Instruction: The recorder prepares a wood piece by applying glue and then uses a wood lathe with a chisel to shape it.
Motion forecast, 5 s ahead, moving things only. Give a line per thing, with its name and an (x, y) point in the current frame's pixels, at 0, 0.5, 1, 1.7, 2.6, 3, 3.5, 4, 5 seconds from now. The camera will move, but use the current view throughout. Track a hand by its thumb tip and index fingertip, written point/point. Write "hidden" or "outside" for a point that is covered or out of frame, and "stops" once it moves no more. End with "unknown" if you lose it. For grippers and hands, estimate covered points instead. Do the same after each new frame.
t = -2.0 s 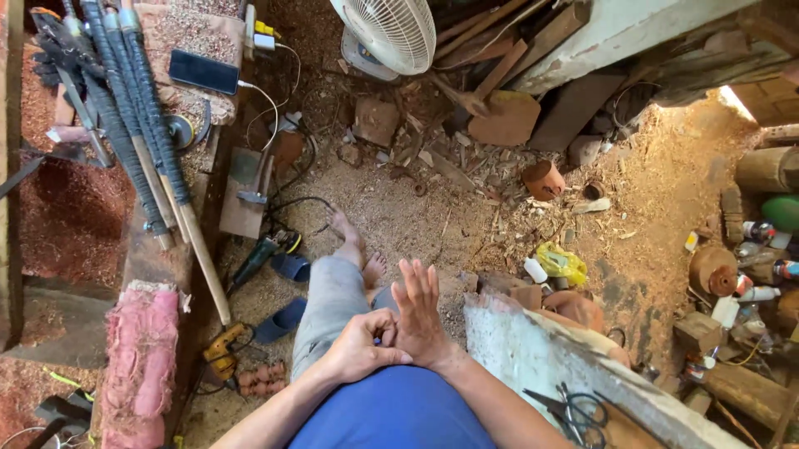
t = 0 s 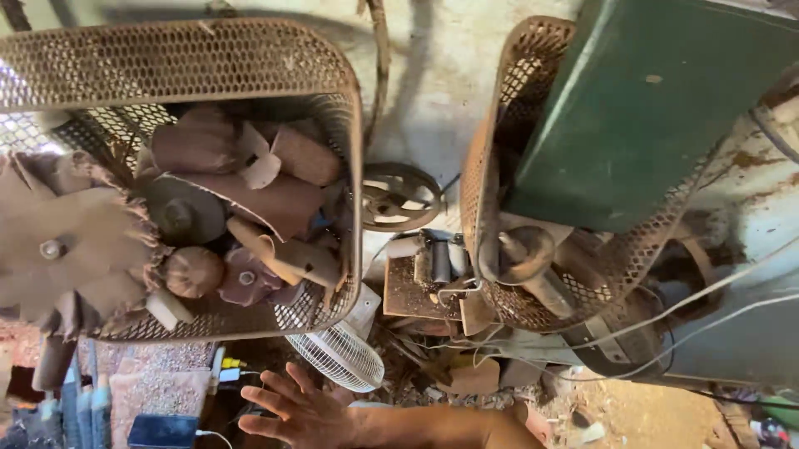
round sandpaper flap wheel: (56, 247) (56, 247) (56, 247) hidden (107, 212) (42, 126) (140, 188) (130, 227) hidden
right hand: outside/(244, 420) outside/(245, 428) outside/(311, 401) outside/(277, 421) (312, 425)/(328, 427) (314, 415)/(327, 416) (302, 419)/(285, 403) (330, 429)/(320, 426) outside

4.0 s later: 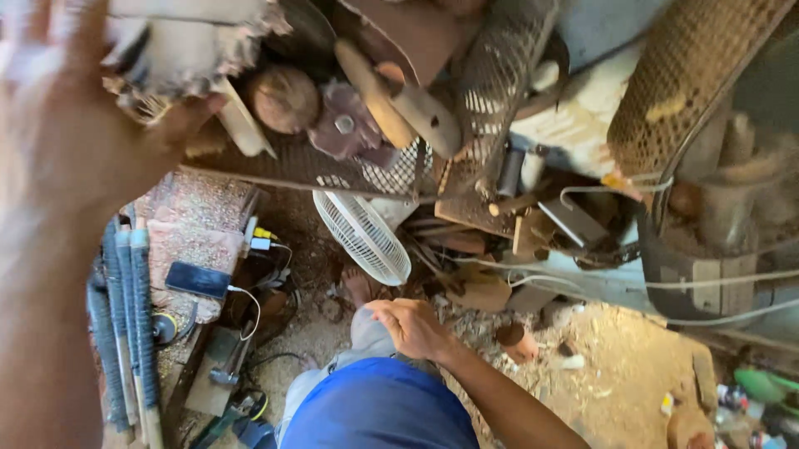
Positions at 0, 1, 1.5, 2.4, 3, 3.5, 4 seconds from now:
left hand: (196, 107)/outside outside outside outside outside outside/(451, 444) unknown
right hand: (379, 311)/(368, 306) outside outside outside outside outside outside

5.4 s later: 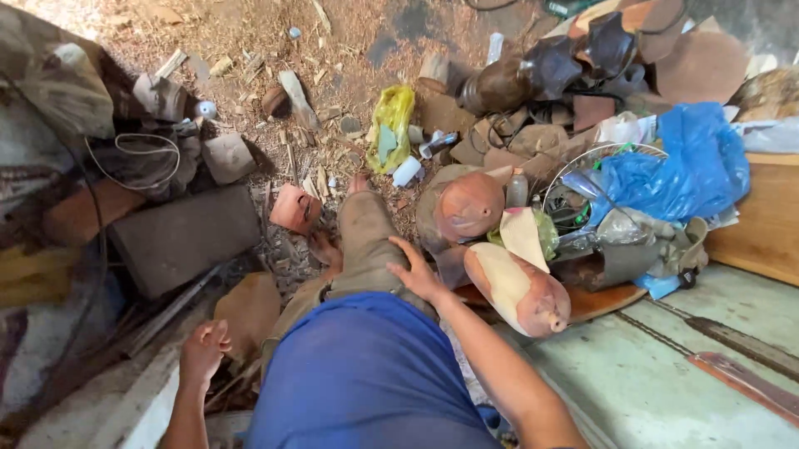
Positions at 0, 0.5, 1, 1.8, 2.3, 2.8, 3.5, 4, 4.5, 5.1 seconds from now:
large clear plastic bag: hidden hidden hidden hidden hidden (764, 163) (764, 163) (764, 163) (778, 189) outside
left hand: (222, 324)/(220, 326) (240, 248)/(244, 257) (202, 49)/(238, 72) outside outside outside outside unknown
right hand: (389, 262)/(388, 240) (429, 189)/(425, 185) (406, 33)/(400, 45) unknown

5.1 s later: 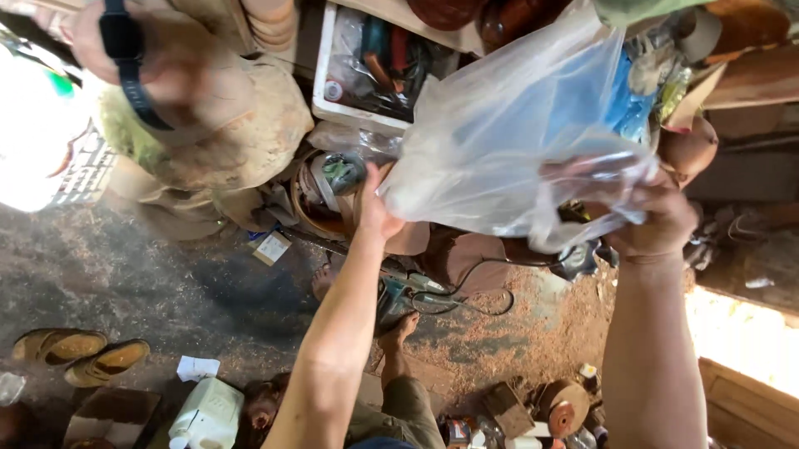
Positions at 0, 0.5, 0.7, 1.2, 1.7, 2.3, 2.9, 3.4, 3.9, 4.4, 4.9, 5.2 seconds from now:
large clear plastic bag: (512, 143) (495, 157) (493, 150) (490, 149) (510, 176) (536, 184) (526, 195) (540, 188) (528, 199) (570, 192) stops
left hand: (377, 172)/(404, 168) (429, 208)/(424, 195) (428, 212)/(427, 209) (440, 233)/(426, 222) (431, 239)/(427, 233) (480, 281)/(477, 286) (447, 255)/(450, 242) (427, 244)/(433, 241) (461, 255)/(460, 254) (475, 286)/(480, 284) (377, 316)/(377, 315) (369, 315)/(369, 313)
right hand: (637, 190)/(607, 176) (526, 226)/(515, 187) (514, 192)/(496, 178) (471, 163)/(453, 171) (505, 183)/(488, 188) (528, 181)/(513, 183) (552, 183)/(537, 183) (561, 175)/(549, 172) (542, 180)/(519, 183) (551, 181)/(544, 182) (591, 178)/(595, 175) (622, 240)/(623, 238)

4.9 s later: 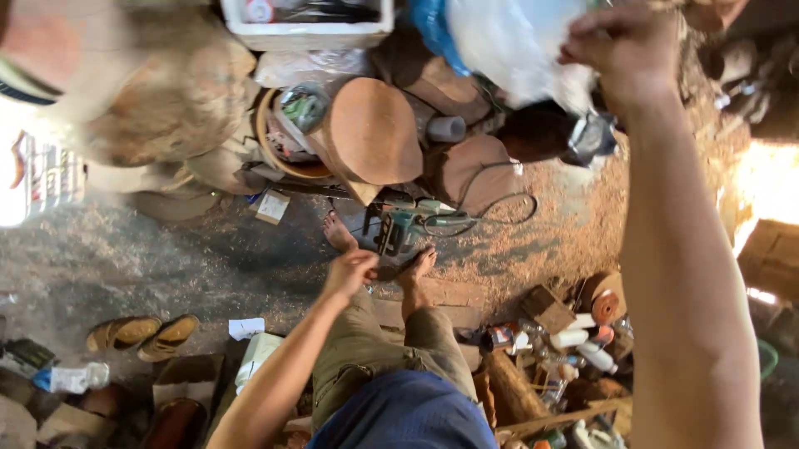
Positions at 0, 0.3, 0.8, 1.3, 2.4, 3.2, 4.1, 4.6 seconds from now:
small thin white plastic tip: hidden hidden (618, 338) (702, 351) hidden hidden hidden hidden
left hand: (375, 259)/(376, 257) (365, 259)/(367, 257) (590, 302)/(583, 311) (708, 339)/(701, 348) (723, 143)/(709, 141) outside outside outside
right hand: (573, 39)/(577, 33) (619, 112)/(617, 110) (611, 339)/(610, 331) (702, 352)/(702, 346) (739, 265)/(731, 265) outside outside outside

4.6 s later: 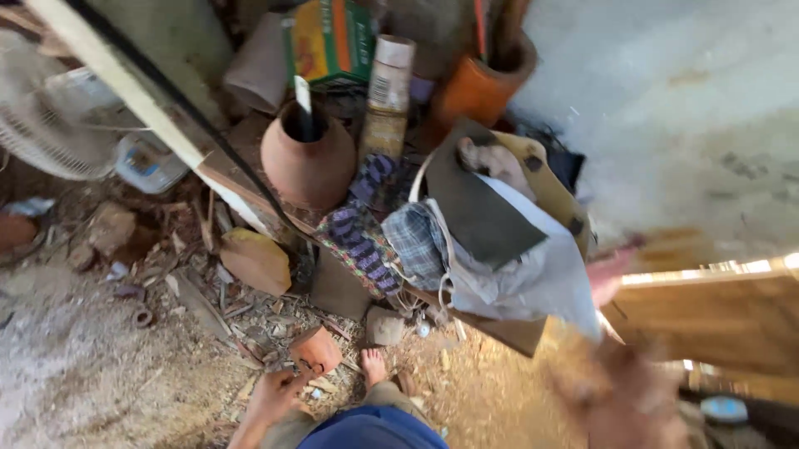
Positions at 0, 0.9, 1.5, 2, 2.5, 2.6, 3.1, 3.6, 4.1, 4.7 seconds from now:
white cloth face mask: (527, 272) (504, 192) (510, 191) (506, 217) (543, 254) (543, 254) hidden hidden hidden hidden
small white plastic bottle: hidden hidden hidden (522, 269) (390, 290) (361, 303) outside outside outside outside
white bottle nozzle cap: hidden hidden hidden (555, 309) (437, 304) (409, 312) outside outside outside outside
small thin white plastic tip: hidden (545, 132) (522, 131) (536, 163) (623, 232) (645, 249) outside outside hidden hidden
left hand: (303, 376)/(292, 389) (291, 413)/(285, 422) (519, 283)/(514, 286) (521, 292)/(522, 262) (387, 328)/(394, 272) (363, 345)/(371, 284) outside outside outside outside
right hand: (535, 422)/(529, 379) (523, 185)/(528, 161) (517, 185)/(516, 154) (540, 226)/(528, 179) (580, 303)/(571, 207) (612, 329)/(586, 233) outside/(10, 401) outside outside outside

